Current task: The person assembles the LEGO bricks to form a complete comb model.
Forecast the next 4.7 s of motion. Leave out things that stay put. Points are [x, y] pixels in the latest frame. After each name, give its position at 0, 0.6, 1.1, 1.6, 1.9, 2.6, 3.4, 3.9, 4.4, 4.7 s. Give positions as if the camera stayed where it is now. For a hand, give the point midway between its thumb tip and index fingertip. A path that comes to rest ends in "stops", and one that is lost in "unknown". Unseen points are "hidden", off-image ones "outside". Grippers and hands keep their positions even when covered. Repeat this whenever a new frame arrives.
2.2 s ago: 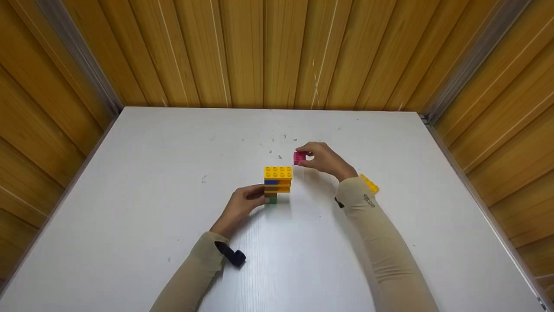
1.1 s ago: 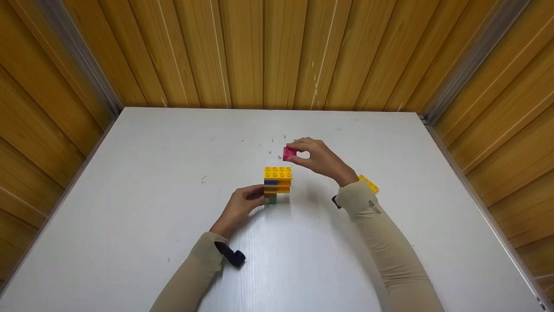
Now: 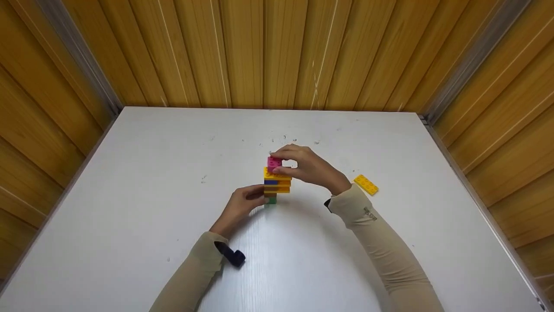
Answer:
right hand: [277, 168] [275, 172] [274, 173] [273, 174] [274, 175] [282, 173] [326, 166] [349, 172] [361, 178] [366, 181]

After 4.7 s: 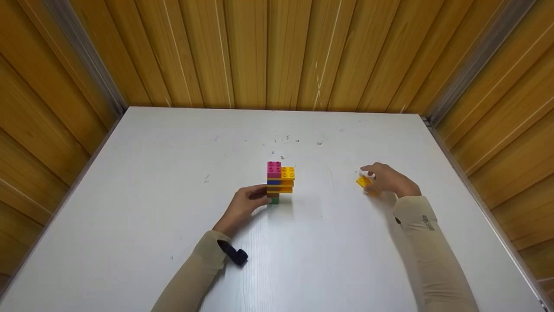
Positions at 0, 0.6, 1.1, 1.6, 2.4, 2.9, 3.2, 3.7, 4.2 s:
flat yellow LEGO plate: [366, 184] [362, 182] [354, 183] [340, 175] [319, 163] [305, 159] [298, 160] [285, 163] [280, 164]
right hand: [368, 182] [366, 185] [357, 185] [343, 178] [320, 168] [306, 165] [299, 165] [287, 167] [282, 169]

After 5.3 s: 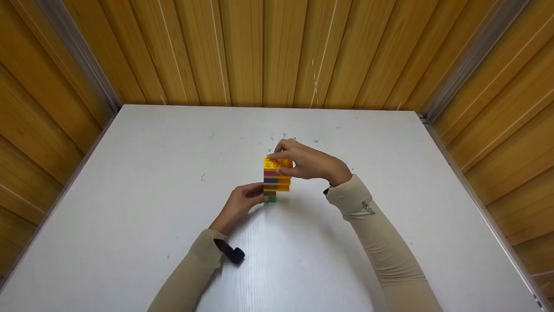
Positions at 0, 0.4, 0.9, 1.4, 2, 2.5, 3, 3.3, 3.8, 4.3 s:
pink square LEGO brick: [270, 173] [270, 173] [270, 173] [270, 173] [271, 172] [276, 155] [279, 141] [280, 135] [283, 134] [284, 143]
flat yellow LEGO plate: [277, 164] [277, 166] [277, 166] [277, 166] [278, 160] [282, 145] [284, 134] [286, 129] [287, 129] [288, 139]
multicolored LEGO comb assembly: [274, 184] [274, 185] [274, 184] [274, 185] [275, 182] [278, 172] [280, 162] [281, 158] [284, 154] [285, 161]
left hand: [272, 193] [272, 194] [272, 194] [273, 193] [273, 191] [277, 184] [280, 177] [280, 171] [282, 167] [286, 171]
right hand: [277, 169] [277, 171] [277, 170] [278, 171] [279, 166] [288, 148] [296, 152] [297, 154] [299, 152] [298, 159]

